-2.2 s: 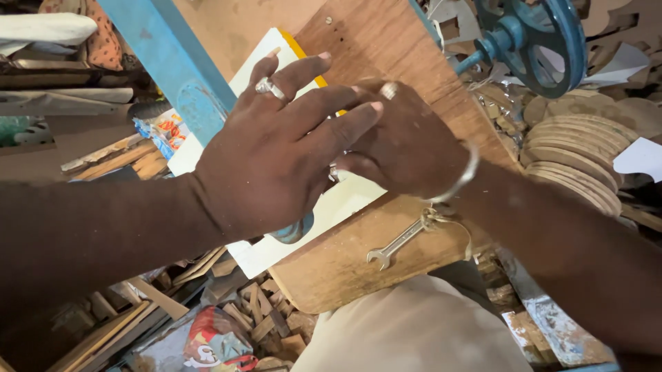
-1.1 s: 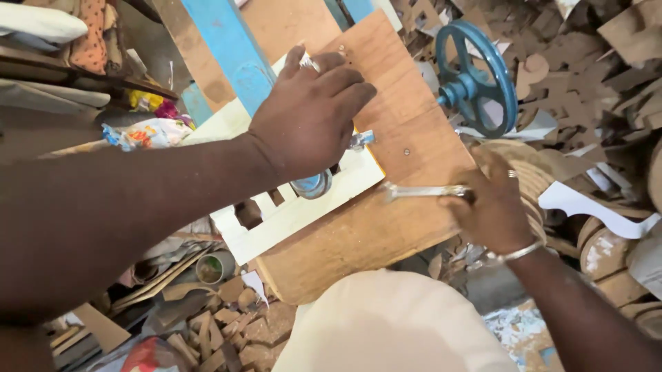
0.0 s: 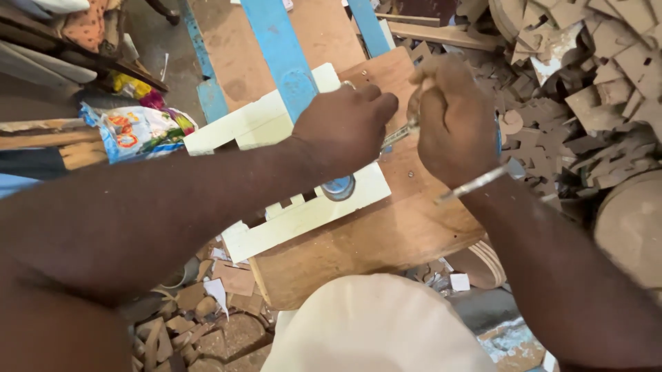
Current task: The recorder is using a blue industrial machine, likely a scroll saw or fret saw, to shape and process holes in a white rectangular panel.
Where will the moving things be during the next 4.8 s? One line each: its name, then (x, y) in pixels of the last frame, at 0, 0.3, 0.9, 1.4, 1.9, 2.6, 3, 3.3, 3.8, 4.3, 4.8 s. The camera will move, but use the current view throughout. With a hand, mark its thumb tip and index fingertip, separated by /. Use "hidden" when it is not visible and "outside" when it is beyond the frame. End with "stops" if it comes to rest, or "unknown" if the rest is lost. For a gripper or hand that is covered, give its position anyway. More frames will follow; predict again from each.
white panel with cut-out holes: (281, 160) (281, 160) (281, 160) (281, 160) (324, 155) (319, 173) (349, 216) (358, 237) (384, 221) (408, 208) (418, 179)
steel open-ended wrench: (412, 126) (478, 125) (568, 123) hidden hidden hidden (482, 208) hidden hidden hidden hidden
left hand: (373, 127)/(383, 114) (399, 127)/(410, 114) (228, 115)/(208, 98) (248, 136)/(263, 133) (225, 111)/(239, 111) (245, 182)/(235, 179) (298, 293)/(288, 296) (279, 201)/(263, 182) (320, 200)/(307, 171) (347, 214)/(322, 183) (367, 215)/(331, 185)
right hand: (435, 84)/(416, 79) (421, 18)/(403, 20) (614, 20)/(607, 24) (409, 191)/(419, 165) (425, 174)/(441, 176) (424, 135)/(434, 129) (421, 125)/(429, 107) (406, 160)/(429, 127) (427, 142)/(434, 134) (377, 119)/(376, 119) (382, 106)/(380, 105)

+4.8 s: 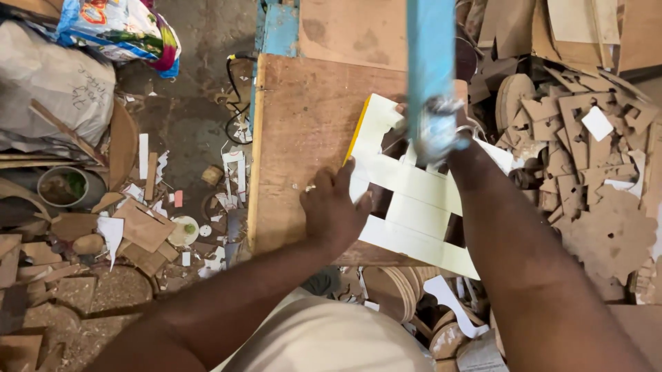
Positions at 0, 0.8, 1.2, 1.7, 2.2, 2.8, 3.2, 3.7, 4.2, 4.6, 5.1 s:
white panel with cut-out holes: (424, 188) (424, 174) (424, 178) (404, 197) (376, 209) (352, 210) (349, 205) stops
left hand: (367, 200)/(349, 161) (374, 198)/(349, 158) (370, 198)/(349, 158) (357, 182)/(354, 138) (350, 153)/(359, 114) (348, 143)/(349, 114) (346, 139)/(345, 112) stops
right hand: (409, 121)/(402, 120) (405, 118)/(398, 116) (406, 111)/(400, 108) (417, 127)/(408, 119) (439, 155)/(439, 157) (429, 165)/(430, 162) (425, 161)/(426, 151) (427, 158)/(432, 149) (433, 168)/(437, 151) (415, 161)/(419, 150) (411, 154)/(416, 144)

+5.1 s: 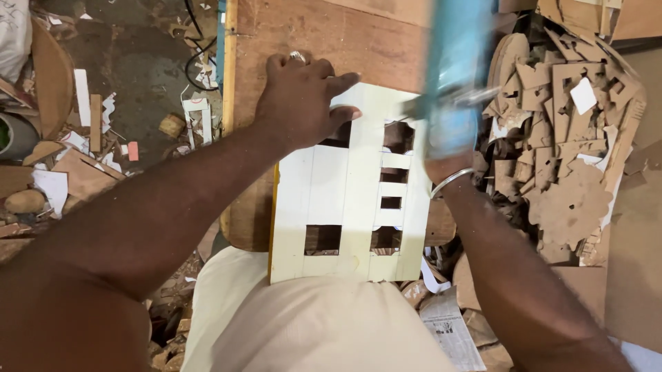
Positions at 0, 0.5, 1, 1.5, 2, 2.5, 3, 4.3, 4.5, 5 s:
white panel with cut-out holes: (354, 183) (350, 180) (347, 177) (350, 175) (351, 188) (352, 179) (350, 178) (343, 170) (341, 167) (341, 164)
left hand: (359, 113)/(352, 74) (357, 110)/(353, 73) (357, 107)/(354, 70) (358, 107)/(353, 69) (353, 122)/(346, 82) (353, 111)/(345, 72) (351, 110)/(343, 70) (352, 102)/(349, 62) (352, 101)/(350, 62) (360, 100)/(362, 63)
right hand: (418, 128)/(425, 117) (435, 130)/(438, 110) (436, 122)/(431, 110) (434, 124)/(434, 108) (435, 134)/(437, 115) (426, 123)/(428, 105) (434, 130)/(435, 114) (437, 127)/(438, 113) (433, 120)/(434, 107) (433, 124)/(433, 114)

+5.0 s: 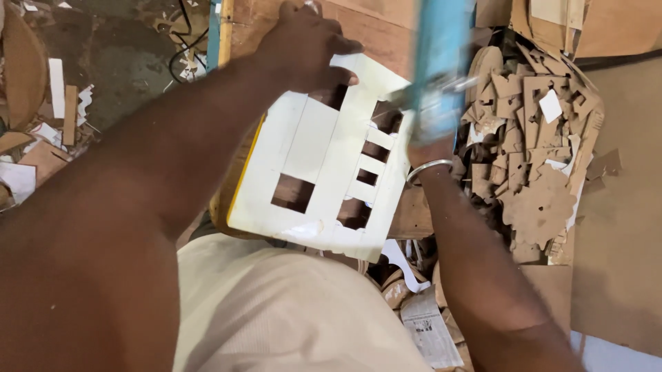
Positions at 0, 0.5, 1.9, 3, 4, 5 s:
white panel with cut-out holes: (331, 150) (324, 141) (337, 104) (333, 100) (317, 118) (315, 125)
steel open-ended wrench: hidden hidden hidden (429, 220) (429, 215) (446, 179)
left hand: (353, 82)/(356, 46) (356, 74)/(360, 31) (323, 73)/(325, 21) (317, 75)/(322, 25) (301, 101)/(292, 53) (283, 136)/(268, 98)
right hand: (419, 115)/(419, 106) (414, 132)/(423, 121) (404, 163)/(407, 171) (404, 168)/(403, 177) (400, 177)/(412, 161) (404, 141)/(415, 135)

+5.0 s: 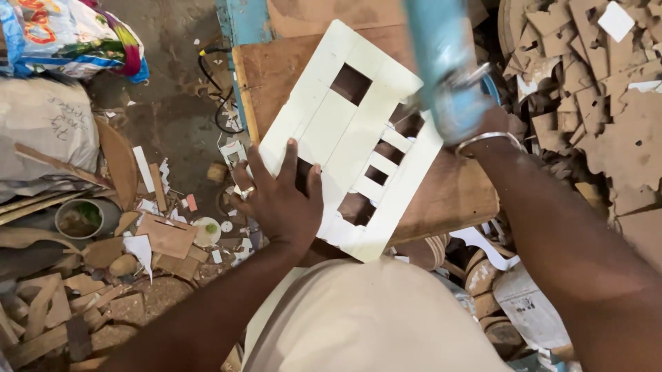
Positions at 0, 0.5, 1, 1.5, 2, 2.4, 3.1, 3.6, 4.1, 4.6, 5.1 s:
white panel with cut-out holes: (346, 145) (352, 150) (349, 150) (343, 140) (341, 124) (343, 110) (344, 113) (342, 113) (341, 107) (335, 98) (340, 95)
steel open-ended wrench: (509, 143) (512, 120) (508, 138) (503, 156) (499, 175) (485, 196) (488, 196) (490, 193) (489, 198) (483, 195) (484, 196)
left hand: (317, 172)/(293, 145) (325, 191)/(300, 164) (331, 197)/(303, 173) (318, 174)/(292, 150) (308, 115)/(289, 78) (317, 91)/(309, 50) (316, 95)/(308, 55) (316, 94)/(307, 54) (318, 88)/(310, 46) (324, 154)/(310, 116) (330, 146)/(317, 106)
right hand: (445, 121)/(457, 109) (446, 103)/(446, 84) (443, 90)/(433, 73) (447, 104)/(452, 90) (440, 128)/(447, 132) (430, 147)/(438, 143) (436, 155)/(443, 148) (438, 149)/(443, 142) (435, 149)/(441, 142) (432, 149)/(441, 153) (433, 152)/(442, 148)

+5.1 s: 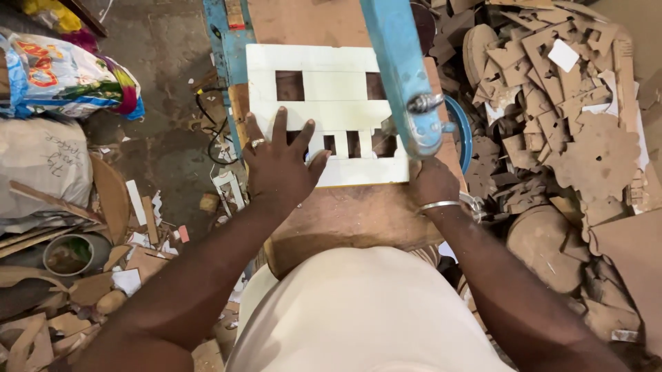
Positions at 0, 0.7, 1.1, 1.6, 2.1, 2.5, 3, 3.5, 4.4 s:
white panel with cut-out holes: (330, 115) (372, 99) (384, 102) (384, 105) (350, 102) (329, 109) (357, 99) (384, 102) (405, 114)
steel open-ended wrench: (464, 199) (455, 215) (452, 214) (451, 216) (461, 203) (468, 163) (470, 186) (471, 217) (498, 219)
left hand: (324, 157)/(310, 123) (338, 101)/(335, 69) (348, 92)/(347, 58) (349, 94)/(347, 56) (318, 117)/(301, 77) (314, 144)/(286, 112) (321, 102)/(311, 73) (343, 79)/(323, 48) (380, 93)/(374, 72)
right hand: (415, 163)/(423, 161) (395, 176)/(412, 164) (392, 178)/(412, 167) (391, 176)/(406, 185) (402, 179)/(413, 167) (397, 184)/(417, 166) (408, 170)/(422, 161) (398, 187)/(411, 169) (410, 196)/(433, 165)

